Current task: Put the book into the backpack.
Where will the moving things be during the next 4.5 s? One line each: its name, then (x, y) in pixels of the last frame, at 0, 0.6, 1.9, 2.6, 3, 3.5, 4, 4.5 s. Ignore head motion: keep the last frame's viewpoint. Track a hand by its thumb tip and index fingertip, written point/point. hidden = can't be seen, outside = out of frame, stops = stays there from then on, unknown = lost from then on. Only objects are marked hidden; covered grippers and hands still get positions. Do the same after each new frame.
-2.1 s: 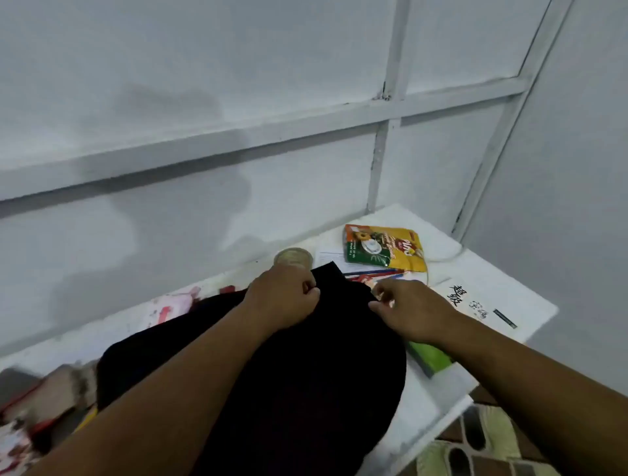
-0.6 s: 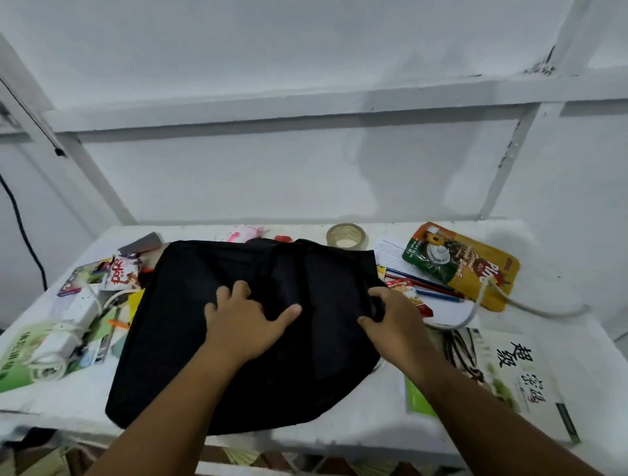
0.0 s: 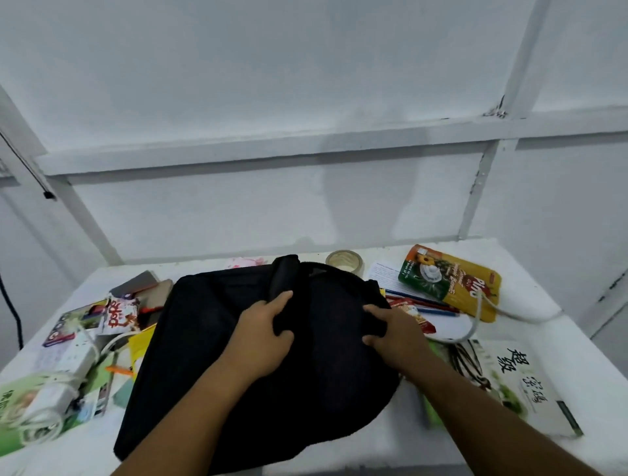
black backpack: (260, 358) (303, 333) (283, 340) (282, 341) (285, 340) (283, 349) (290, 332) (295, 345)
white and green book with black calligraphy: (502, 385) (502, 385) (494, 399) (512, 397) (522, 346) (435, 300) (347, 301) (329, 293)
left hand: (286, 329)/(291, 286) (306, 306)/(313, 259) (360, 353)/(364, 322) (358, 351)/(361, 321) (364, 356)/(361, 318) (335, 339)/(344, 289) (262, 289)/(290, 244) (263, 280)/(285, 242)
right hand: (362, 337)/(364, 301) (413, 334)/(432, 300) (517, 421)/(534, 374) (524, 410)/(533, 359) (534, 363)/(551, 294) (442, 319)/(465, 258) (366, 307)/(364, 264) (329, 295)/(327, 266)

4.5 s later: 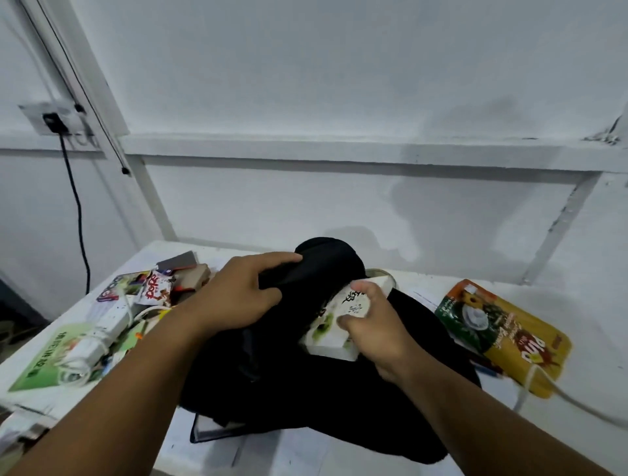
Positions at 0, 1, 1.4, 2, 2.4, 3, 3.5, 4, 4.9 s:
black backpack: (299, 363) (300, 337) (305, 336) (300, 349) (283, 349) stops
white and green book with black calligraphy: (343, 319) (311, 302) (310, 308) hidden hidden hidden hidden hidden hidden
teal book with tree cover: (149, 366) (149, 366) (149, 366) (149, 366) (154, 367) (160, 368) (157, 366) (163, 365) (167, 361)
yellow snack packet: (176, 320) (176, 320) (176, 320) (176, 320) (176, 320) (176, 320) (172, 323) (171, 317) (209, 294)
left hand: (272, 292)/(303, 256) (280, 273)/(294, 241) (285, 279)/(298, 246) (301, 326)/(307, 306) (152, 331)/(157, 326) (152, 368)/(145, 351) (149, 366)/(136, 347) (139, 366)/(137, 348) (151, 361)/(151, 336)
right hand: (342, 321)/(347, 288) (314, 311)/(322, 296) (326, 312)/(309, 300) (338, 312)/(332, 296) (218, 339)/(222, 321) (160, 367)/(168, 343) (171, 339)/(178, 311) (154, 326)/(166, 313) (170, 349)/(179, 340)

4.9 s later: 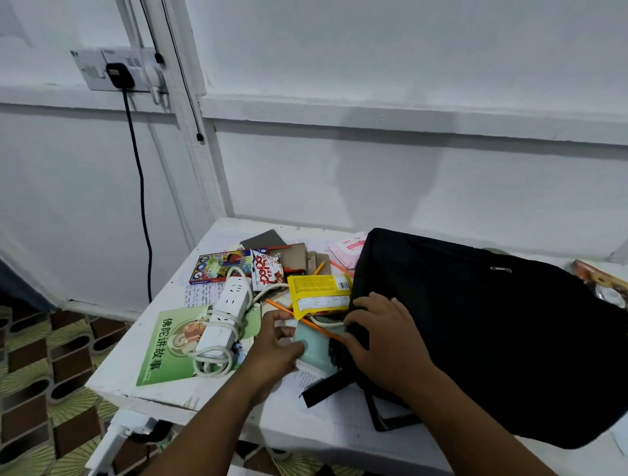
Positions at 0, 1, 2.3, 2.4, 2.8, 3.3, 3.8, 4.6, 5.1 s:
black backpack: (486, 334) (486, 334) (486, 334) (486, 334) (486, 334) (486, 334) (498, 331) (460, 327) (495, 339)
teal book with tree cover: (316, 347) (309, 349) (259, 318) (276, 310) (440, 290) outside outside outside outside
left hand: (302, 348)/(294, 321) (298, 348)/(307, 321) (201, 291)/(239, 268) (219, 286)/(248, 250) (375, 254)/(382, 224) (588, 311)/(567, 271) (562, 313)/(589, 285) (534, 321)/(490, 280) (500, 281)/(511, 245)
right hand: (343, 335)/(344, 325) (353, 328)/(353, 307) (312, 310)/(308, 298) (326, 301)/(324, 283) (477, 303)/(467, 268) outside outside outside outside

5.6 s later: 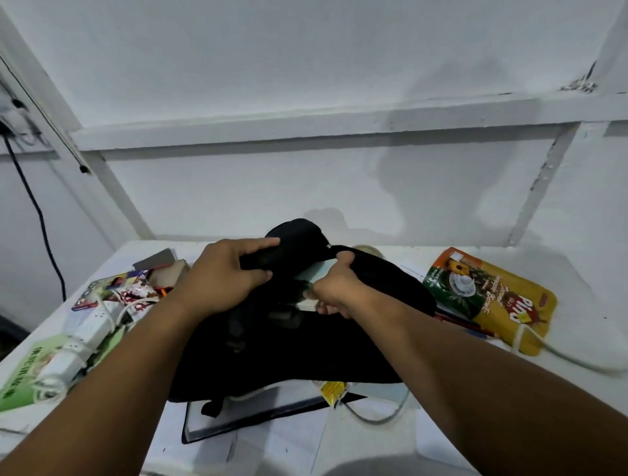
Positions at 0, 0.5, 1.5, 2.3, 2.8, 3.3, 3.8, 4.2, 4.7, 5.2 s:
black backpack: (289, 334) (292, 332) (251, 332) (249, 329) (257, 326) (265, 323) (270, 326) (276, 326) (284, 326) (275, 336)
teal book with tree cover: (314, 280) (298, 282) hidden hidden hidden hidden hidden hidden hidden hidden
pale blue book: (378, 393) (378, 393) (378, 393) (378, 393) (351, 358) (368, 359) (384, 358) (430, 361) (415, 314) (336, 314)
left hand: (268, 273)/(281, 237) (268, 278)/(280, 243) (376, 358)/(377, 285) (317, 343)/(314, 295) (319, 339)/(313, 294) (321, 341)/(315, 297) (319, 342)/(313, 299) (300, 335)/(304, 294) (339, 358)/(323, 289) (271, 290)/(282, 253)
right hand: (309, 293)/(333, 261) (284, 295)/(305, 274) (441, 254)/(388, 263) (379, 392)/(409, 361) (374, 372)/(379, 363) (388, 375)/(418, 341) (426, 375)/(437, 343) (503, 386)/(511, 330) (497, 341)/(505, 286) (397, 316)/(384, 282)

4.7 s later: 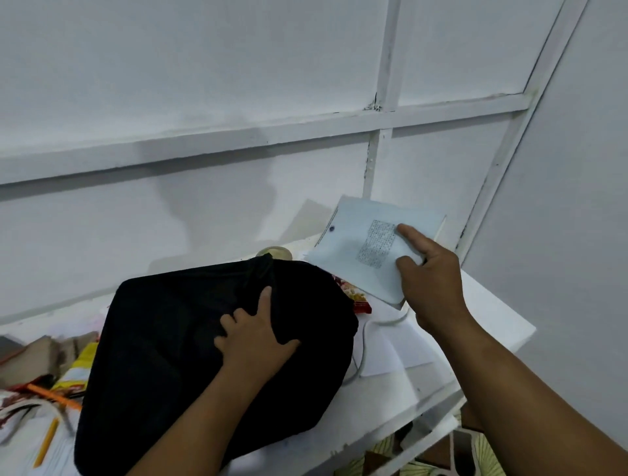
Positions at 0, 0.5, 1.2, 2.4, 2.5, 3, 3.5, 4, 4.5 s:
black backpack: (211, 358) (207, 372) (219, 361) (250, 330) stops
pale blue book: (376, 247) (302, 290) (227, 304) hidden hidden hidden hidden hidden hidden
left hand: (300, 337)/(262, 288) (228, 298)/(227, 260) (197, 273)/(208, 245) (135, 405)/(137, 388) (67, 463)/(74, 444) outside outside outside outside
right hand: (406, 259)/(399, 225) (334, 280)/(316, 258) (241, 310)/(235, 274) (172, 358)/(147, 353) (129, 386)/(101, 381) outside outside outside outside

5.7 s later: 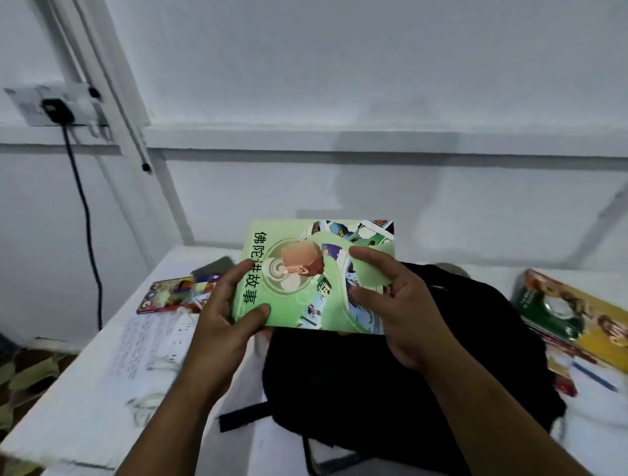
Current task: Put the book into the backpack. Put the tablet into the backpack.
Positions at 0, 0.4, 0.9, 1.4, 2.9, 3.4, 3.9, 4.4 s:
black backpack: (407, 378) (407, 378) (389, 355) (394, 358) (382, 350) (366, 357) (396, 349) (396, 349)
green book with cartoon monk cover: (314, 275) (595, 290) outside (563, 333) (419, 309) (423, 312) hidden hidden
left hand: (266, 311)/(255, 263) (496, 321)/(471, 278) (487, 343)/(500, 300) (413, 303)/(446, 305) (417, 287)/(422, 252) (412, 305)/(410, 271) (324, 316)/(335, 306) (164, 308)/(168, 299)
right hand: (350, 295)/(348, 256) (610, 318)/outside outside (568, 351)/(572, 315) (410, 324)/(420, 293) (423, 294)/(424, 287) (346, 276)/(343, 257) (242, 267)/(236, 259)

